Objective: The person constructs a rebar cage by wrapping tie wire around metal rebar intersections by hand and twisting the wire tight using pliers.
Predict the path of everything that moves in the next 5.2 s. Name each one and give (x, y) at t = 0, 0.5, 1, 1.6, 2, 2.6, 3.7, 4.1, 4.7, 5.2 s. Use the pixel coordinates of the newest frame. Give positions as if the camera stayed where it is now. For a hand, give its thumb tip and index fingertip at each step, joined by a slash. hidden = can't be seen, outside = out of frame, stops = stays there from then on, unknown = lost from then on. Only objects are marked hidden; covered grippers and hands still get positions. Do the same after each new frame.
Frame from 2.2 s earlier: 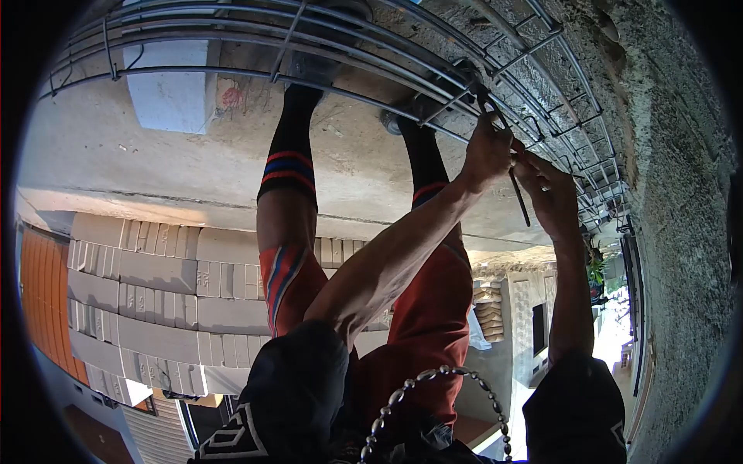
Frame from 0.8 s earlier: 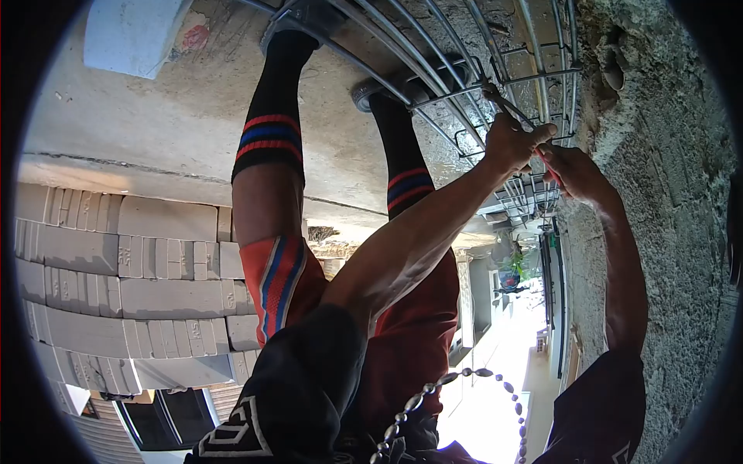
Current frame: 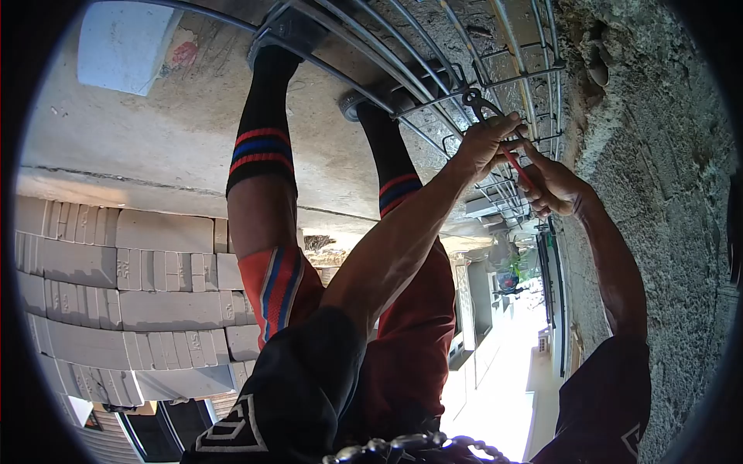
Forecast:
red-handled pliers: (499, 139) (498, 141) (494, 136) (467, 138) (491, 141) (493, 140) (491, 147) (492, 144) (497, 142) (482, 144)
left hand: (513, 109)/(522, 124) (488, 100)/(502, 119) (511, 115)/(501, 136) (483, 133)/(471, 141) (500, 116)/(498, 129) (502, 114)/(500, 126) (494, 116)/(498, 133) (503, 118)/(506, 132) (504, 108)/(508, 128) (497, 128)/(482, 136)
right hand: (530, 137)/(534, 187) (506, 181)/(527, 160) (504, 156)/(499, 191) (456, 163)/(445, 189) (499, 167)/(486, 191) (500, 164)/(502, 181) (491, 198)/(502, 167) (503, 163)/(492, 186) (503, 166)/(498, 191) (485, 181)/(489, 196)

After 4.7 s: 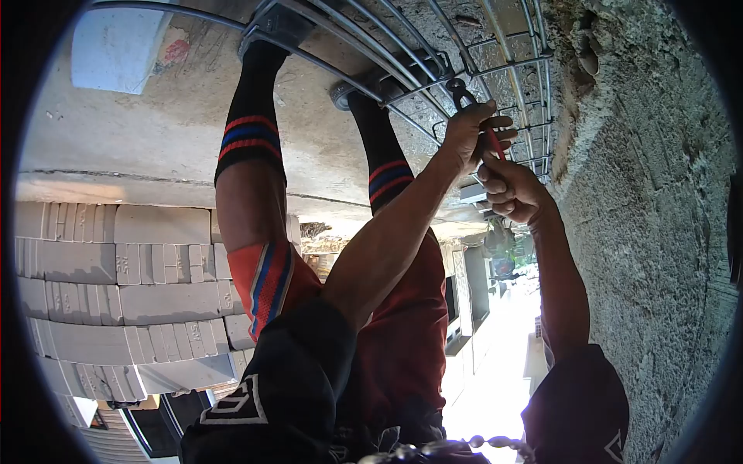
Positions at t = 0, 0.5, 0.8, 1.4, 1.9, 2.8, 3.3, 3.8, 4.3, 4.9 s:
red-handled pliers: (483, 130) (469, 131) (479, 140) (479, 134) (475, 136) (471, 132) (483, 133) (472, 134) (465, 145) (462, 149)
left hand: (489, 96)/(494, 115) (484, 115)/(470, 123) (485, 105)/(484, 116) (488, 110)/(492, 128) (480, 104)/(481, 123) (480, 114)/(462, 110) (486, 120)/(476, 104) (468, 112)/(481, 117) (448, 112)/(476, 114) (444, 117)/(470, 114)
right hand: (489, 153)/(484, 178) (472, 167)/(477, 182) (477, 167)/(475, 167) (474, 173)/(473, 165) (488, 157)/(471, 171) (474, 173)/(474, 168) (482, 179)/(505, 148) (465, 182)/(486, 152) (482, 184)/(482, 157) (485, 193)/(486, 166)

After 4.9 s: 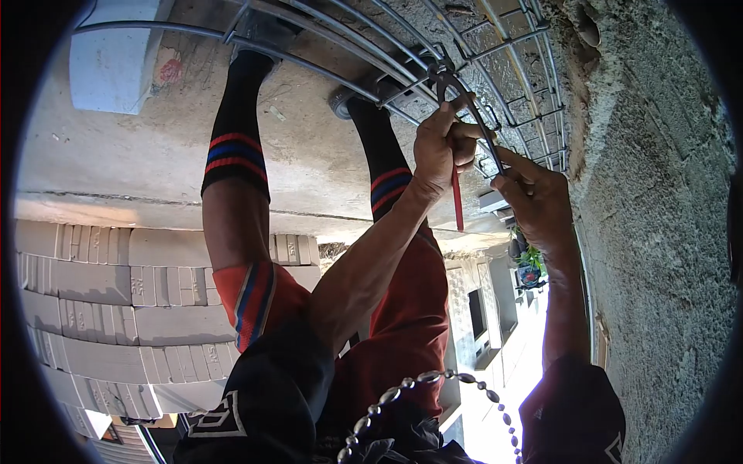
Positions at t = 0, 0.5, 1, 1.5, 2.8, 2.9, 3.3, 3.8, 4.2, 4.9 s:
red-handled pliers: (467, 137) (470, 135) (463, 142) (474, 124) (488, 115) (486, 112) (478, 113) (468, 123) (478, 114) (597, 195)
left hand: (442, 103)/(472, 99) (438, 106)/(473, 99) (443, 105)/(464, 119) (467, 96)/(477, 118) (486, 93)/(499, 108) (489, 93)/(505, 113) (488, 98)/(501, 123) (482, 92)/(495, 116) (491, 90)/(492, 123) (613, 162)/(589, 171)
right hand: (499, 183)/(497, 153) (509, 177)/(502, 152) (480, 174)/(480, 157) (489, 172)/(486, 147) (515, 134)/(503, 175) (513, 141)/(496, 173) (486, 166)/(507, 144) (476, 163)/(478, 175) (496, 149)/(483, 173) (574, 211)/(550, 214)

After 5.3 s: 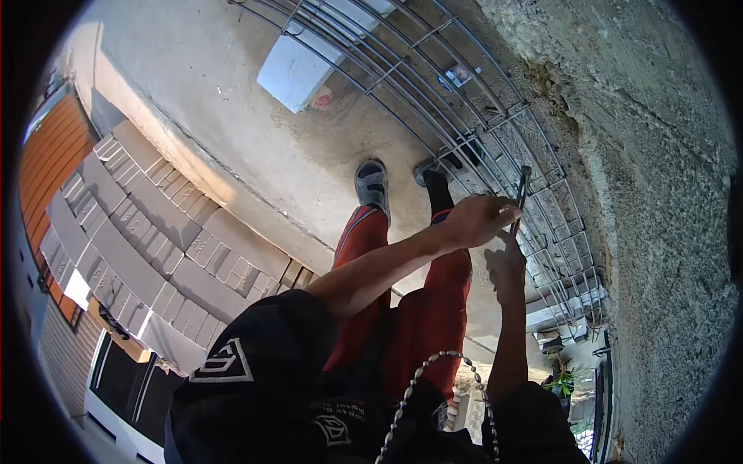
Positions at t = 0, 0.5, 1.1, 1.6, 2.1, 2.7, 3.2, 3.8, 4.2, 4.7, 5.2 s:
red-handled pliers: (517, 215) (421, 212) (410, 143) (434, 113) stops
thin piece of tie wire: hidden hidden (349, 150) (382, 173) (361, 151) (351, 160) (407, 90) (421, 67) (418, 63) (398, 80) (379, 77)
left hand: (512, 212)/(509, 209) (322, 145)/(322, 144) (354, 159)/(353, 157) (378, 182)/(383, 178) (341, 123)/(363, 120) (332, 126)/(348, 130) (386, 69)/(381, 62) (402, 67)/(400, 71) (400, 66)/(399, 68) (384, 66)/(380, 60) (365, 101)/(358, 90)
right hand: (487, 253)/(495, 234) (404, 241)/(417, 225) (396, 163)/(409, 157) (385, 175)/(392, 165) (374, 174)/(375, 169) (366, 186)/(362, 182) (436, 116)/(434, 104) (446, 82)/(439, 71) (445, 82)/(439, 73) (421, 104)/(414, 96) (401, 68)/(401, 59)

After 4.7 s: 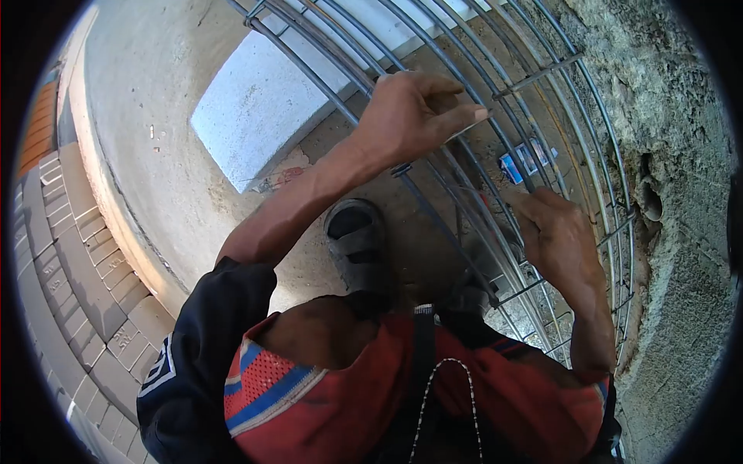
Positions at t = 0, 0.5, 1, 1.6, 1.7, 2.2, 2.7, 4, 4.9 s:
thin piece of tie wire: (490, 151) (438, 139) (434, 141) (408, 167) (403, 158) (407, 158) (396, 160) (392, 164) (397, 170)
left hand: (471, 110)/(453, 97) (392, 189)/(379, 163) (393, 183)/(386, 168) (369, 174)/(366, 156) (368, 163)/(374, 151) (375, 167)/(383, 156) (376, 169)/(384, 161) (363, 158)/(372, 152) (368, 176)/(366, 163)
right hand: (526, 214)/(516, 193) (496, 127)/(498, 107) (492, 133)/(490, 104) (463, 182)/(456, 169) (452, 177)/(445, 166) (447, 173)/(441, 159) (420, 173)/(413, 160) (417, 182)/(411, 170) (431, 177)/(434, 175)

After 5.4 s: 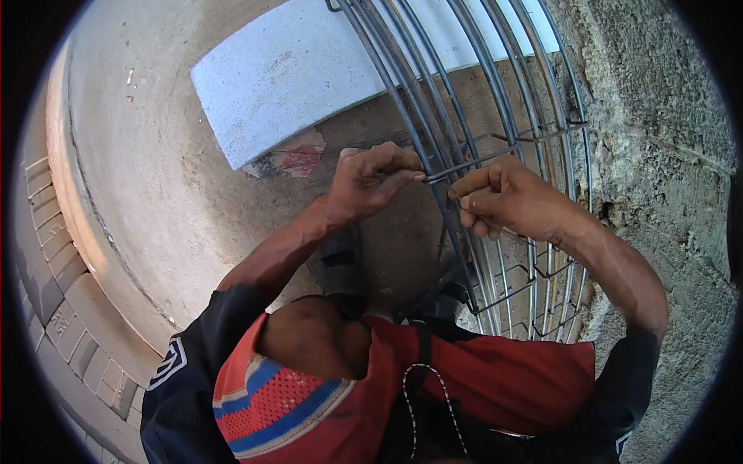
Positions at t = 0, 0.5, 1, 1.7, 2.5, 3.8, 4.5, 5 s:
thin piece of tie wire: (439, 187) (436, 185) (435, 180) (436, 186) (441, 192) (406, 224) (431, 190) (416, 180)
left hand: (415, 176)/(413, 167) (410, 164)/(405, 159) (407, 156)/(401, 131) (418, 186)/(424, 171) (418, 183)/(420, 170) (424, 196)/(428, 183) (430, 182)/(423, 171) (420, 173)/(433, 184)
right hand: (469, 201)/(460, 203) (473, 208)/(458, 195) (477, 209)/(453, 195) (454, 201)/(445, 196) (460, 201)/(445, 195) (431, 190)/(435, 172) (434, 205)/(444, 201) (424, 187)/(443, 198)

